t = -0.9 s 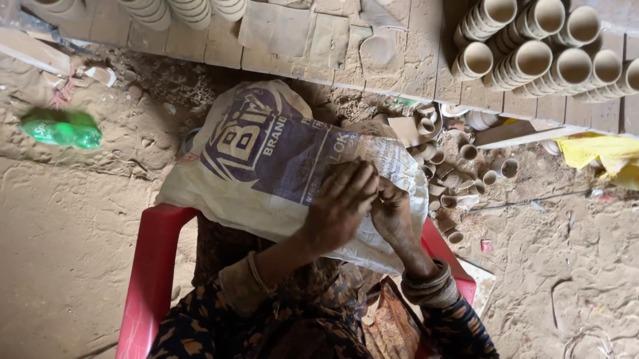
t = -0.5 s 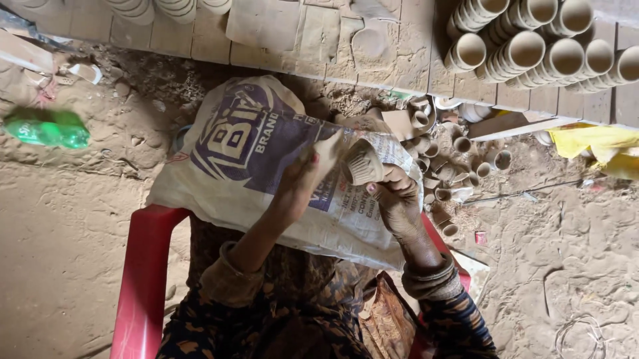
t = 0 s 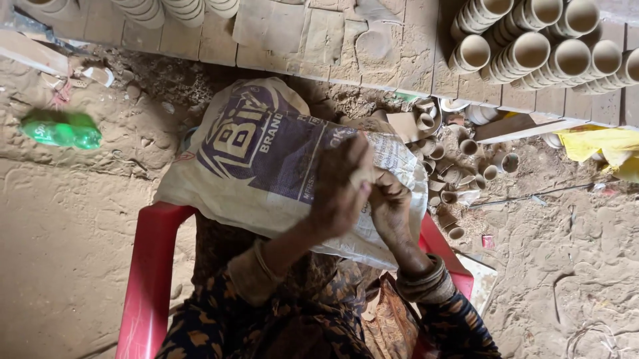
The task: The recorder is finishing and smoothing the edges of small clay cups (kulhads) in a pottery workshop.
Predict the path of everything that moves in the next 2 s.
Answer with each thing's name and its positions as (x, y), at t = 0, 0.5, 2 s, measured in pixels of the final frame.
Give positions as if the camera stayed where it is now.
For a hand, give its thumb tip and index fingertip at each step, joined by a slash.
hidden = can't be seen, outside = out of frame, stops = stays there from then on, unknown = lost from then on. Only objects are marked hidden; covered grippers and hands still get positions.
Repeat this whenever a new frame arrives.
beige sandpaper piece: (363, 177) (334, 154) (340, 196)
left hand: (358, 167)/(362, 139) (317, 151)/(344, 141) (329, 162)/(357, 151)
right hand: (364, 188)/(363, 184) (355, 195)/(355, 185) (382, 176)/(377, 161)

